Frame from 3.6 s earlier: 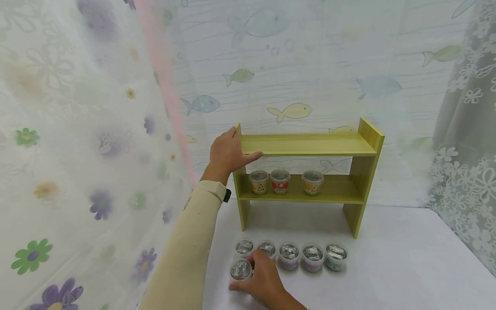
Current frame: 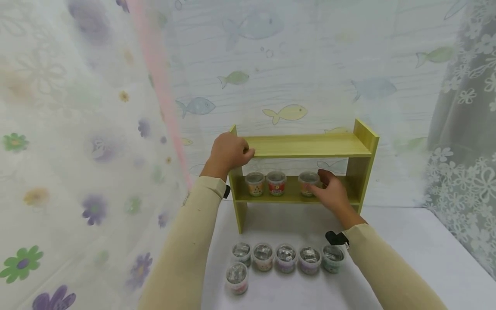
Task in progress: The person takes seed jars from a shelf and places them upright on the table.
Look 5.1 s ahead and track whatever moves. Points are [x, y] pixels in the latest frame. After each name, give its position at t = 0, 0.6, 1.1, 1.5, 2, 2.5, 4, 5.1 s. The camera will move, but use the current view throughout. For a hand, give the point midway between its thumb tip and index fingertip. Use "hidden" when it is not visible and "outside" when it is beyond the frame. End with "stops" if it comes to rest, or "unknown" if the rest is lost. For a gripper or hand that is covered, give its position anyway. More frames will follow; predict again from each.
seed jar with orange label: [308, 183] [309, 184] [310, 186] [309, 188] [308, 190] [306, 195] [279, 239] [263, 272]
right hand: [309, 176] [307, 178] [308, 181] [308, 184] [306, 187] [304, 192] [276, 239] [259, 272]

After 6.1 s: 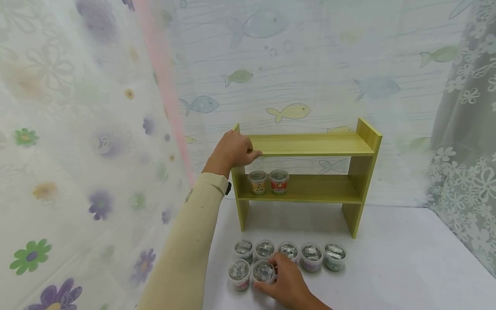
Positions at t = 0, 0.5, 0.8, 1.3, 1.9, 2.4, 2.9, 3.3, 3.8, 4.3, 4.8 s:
right hand: [258, 275] [259, 276] [261, 269] [267, 236] [275, 198] [278, 181] [277, 175] [276, 176] [273, 173] [277, 176] [280, 178]

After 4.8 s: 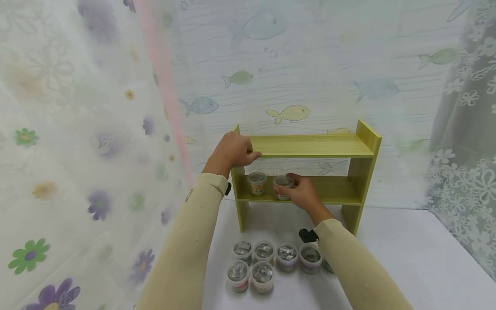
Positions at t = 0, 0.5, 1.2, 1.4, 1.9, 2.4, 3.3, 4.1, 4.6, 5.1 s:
seed jar with red label: [284, 187] [286, 189] [290, 194] [292, 196] [292, 202] [290, 217] [293, 244] [291, 266] [289, 276] [289, 279]
right hand: [279, 180] [282, 182] [286, 186] [287, 187] [287, 195] [284, 211] [287, 241] [286, 264] [284, 274] [283, 277]

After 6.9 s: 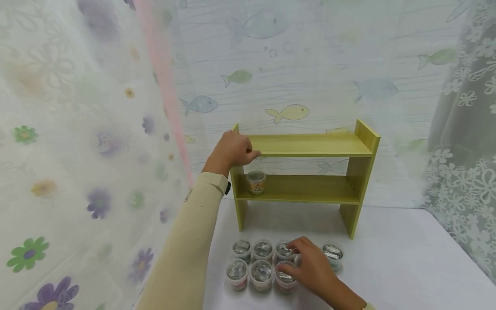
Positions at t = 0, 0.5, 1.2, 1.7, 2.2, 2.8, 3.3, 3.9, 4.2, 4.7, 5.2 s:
seed jar with yellow-orange label: [256, 182] [256, 182] [256, 182] [256, 182] [256, 182] [256, 182] [262, 182] [261, 183] [265, 184] [273, 185] [280, 188]
right hand: [279, 259] [274, 236] [269, 208] [267, 192] [261, 181] [255, 177] [260, 179] [258, 176] [260, 177] [269, 179] [276, 181]

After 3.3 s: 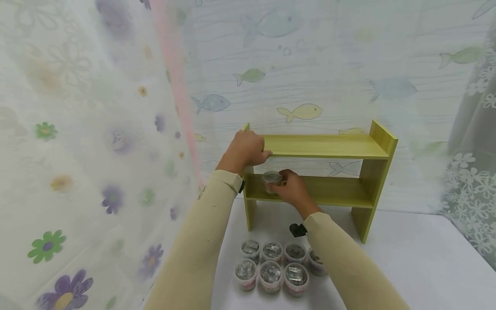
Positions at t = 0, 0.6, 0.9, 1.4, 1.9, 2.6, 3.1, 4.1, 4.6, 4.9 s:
seed jar with yellow-orange label: [272, 182] [272, 182] [275, 183] [283, 185] [290, 188] [299, 191] [305, 194] [317, 207] [328, 224] [335, 236]
right hand: [270, 178] [268, 175] [271, 176] [279, 178] [286, 181] [294, 183] [300, 187] [313, 201] [324, 217] [329, 229]

